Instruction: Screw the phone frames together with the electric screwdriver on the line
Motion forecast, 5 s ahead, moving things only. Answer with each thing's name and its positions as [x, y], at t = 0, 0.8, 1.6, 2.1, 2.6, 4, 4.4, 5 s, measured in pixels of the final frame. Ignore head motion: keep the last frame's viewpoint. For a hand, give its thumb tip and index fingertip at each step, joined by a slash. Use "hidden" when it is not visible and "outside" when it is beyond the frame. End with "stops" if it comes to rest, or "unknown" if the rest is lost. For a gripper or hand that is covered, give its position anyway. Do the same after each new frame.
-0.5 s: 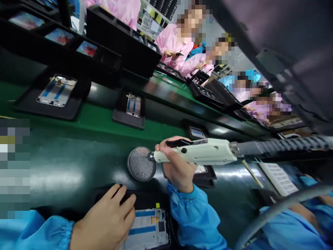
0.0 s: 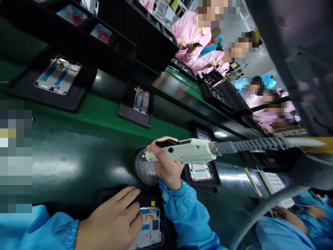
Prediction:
white electric screwdriver: [186, 151] [188, 151] outside outside outside [293, 231] outside outside
silver phone frame with blue strips: [139, 228] [140, 227] [138, 227] [138, 227] [138, 227] [143, 224] outside outside
left hand: [141, 229]/[141, 214] [139, 239]/[139, 222] [137, 237]/[135, 226] [137, 237]/[134, 227] [137, 238]/[135, 228] [132, 240]/[136, 230] outside outside
right hand: [154, 147]/[160, 142] [159, 147]/[164, 141] [168, 225]/[175, 215] [166, 224]/[172, 213] [167, 223]/[173, 213] [259, 204]/[280, 203] outside outside

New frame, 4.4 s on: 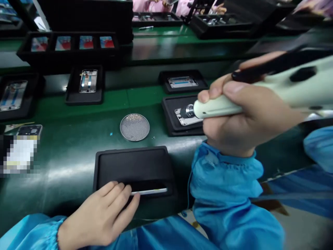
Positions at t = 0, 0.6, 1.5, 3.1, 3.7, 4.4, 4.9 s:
white electric screwdriver: [271, 90] outside outside hidden [278, 69] [256, 66] [326, 54]
silver phone frame with blue strips: [140, 192] [131, 184] [129, 183] [110, 81] [111, 88] stops
black foam tray: [134, 174] [134, 174] [134, 174] [116, 78] [113, 89] stops
silver phone frame with blue strips: [182, 82] [182, 82] [182, 82] [182, 82] [167, 78] [164, 82] [143, 66]
black foam tray: [182, 81] [182, 81] [182, 81] [182, 81] [168, 78] [162, 84] [146, 75]
left hand: [123, 208]/[138, 196] [128, 202]/[137, 192] [127, 199]/[143, 189] [109, 84]/[104, 79] [153, 94]/[151, 87] [149, 101]/[148, 94] [129, 114]/[126, 108]
right hand: [229, 83]/[239, 71] [267, 73]/[304, 62] [253, 78]/[288, 60] unknown

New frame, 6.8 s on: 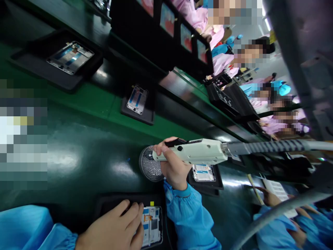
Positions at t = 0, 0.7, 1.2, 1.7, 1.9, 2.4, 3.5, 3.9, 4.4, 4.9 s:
white electric screwdriver: [194, 151] outside outside outside outside outside hidden hidden hidden outside
silver phone frame with blue strips: [140, 226] [137, 225] [137, 225] [138, 225] [138, 225] [151, 248] outside outside outside [125, 215]
left hand: [140, 235]/[141, 223] outside/[138, 228] outside/[140, 229] outside/[140, 231] outside/[139, 225] outside outside outside outside [139, 198]/[138, 193]
right hand: [163, 146]/[168, 140] [172, 230]/[180, 217] [168, 226]/[174, 216] [161, 225]/[167, 222] [171, 225]/[178, 214] [318, 226]/outside outside outside outside [315, 221]/outside

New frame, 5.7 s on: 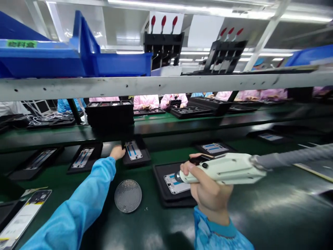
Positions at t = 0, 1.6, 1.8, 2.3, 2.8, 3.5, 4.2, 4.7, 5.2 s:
white electric screwdriver: [224, 169] [187, 181] [160, 174] [136, 171] [136, 171] [122, 212] [114, 215] [115, 217] [135, 196]
silver phone frame with blue strips: [214, 148] outside outside outside outside outside outside outside outside
black foam tray: [215, 149] outside outside stops
left hand: [128, 151]/[125, 148] outside outside outside outside outside outside outside outside
right hand: [187, 161]/[194, 157] [164, 174]/[168, 170] [141, 177]/[144, 171] [125, 176]/[127, 172] [125, 177]/[127, 173] [115, 222]/[113, 210] [110, 223]/[108, 210] [111, 225]/[110, 216] [132, 201]/[129, 190]

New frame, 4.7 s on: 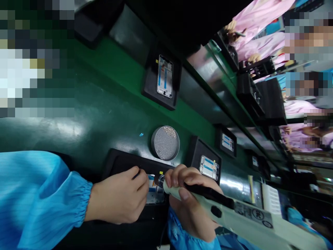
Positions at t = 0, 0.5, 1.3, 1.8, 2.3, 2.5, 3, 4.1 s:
white electric screwdriver: [237, 219] [320, 232] hidden hidden hidden hidden outside outside
silver phone frame with blue strips: [146, 189] [146, 186] [148, 211] [146, 210] [144, 209] [146, 209] [145, 203] [203, 77]
black foam tray: [138, 191] [138, 191] [138, 191] [138, 191] [138, 191] [138, 191] [138, 191] [209, 84]
left hand: [143, 203]/[144, 188] [142, 199]/[149, 184] [147, 238]/[163, 231] [145, 234]/[166, 229] [149, 236]/[167, 229] [155, 234]/[171, 226] [156, 226]/[172, 218] [207, 86]/[205, 75]
right hand: [180, 187]/[189, 184] [243, 195]/[267, 189] outside outside outside outside outside outside

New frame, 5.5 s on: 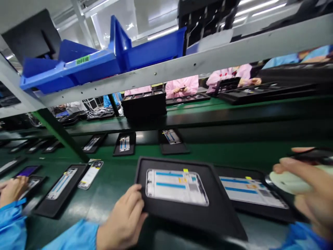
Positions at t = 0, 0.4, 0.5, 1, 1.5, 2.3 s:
white electric screwdriver: hidden [247, 161] [224, 159] [167, 154] [159, 158] [153, 184]
silver phone frame with blue strips: [176, 187] outside [154, 247] [153, 226] [156, 230] [151, 221]
black foam tray: [185, 197] outside [159, 246] stops
left hand: [143, 211]/[145, 208] outside outside/[148, 247] [153, 236]/[156, 228] [156, 240]/[158, 235] [155, 241]/[152, 225]

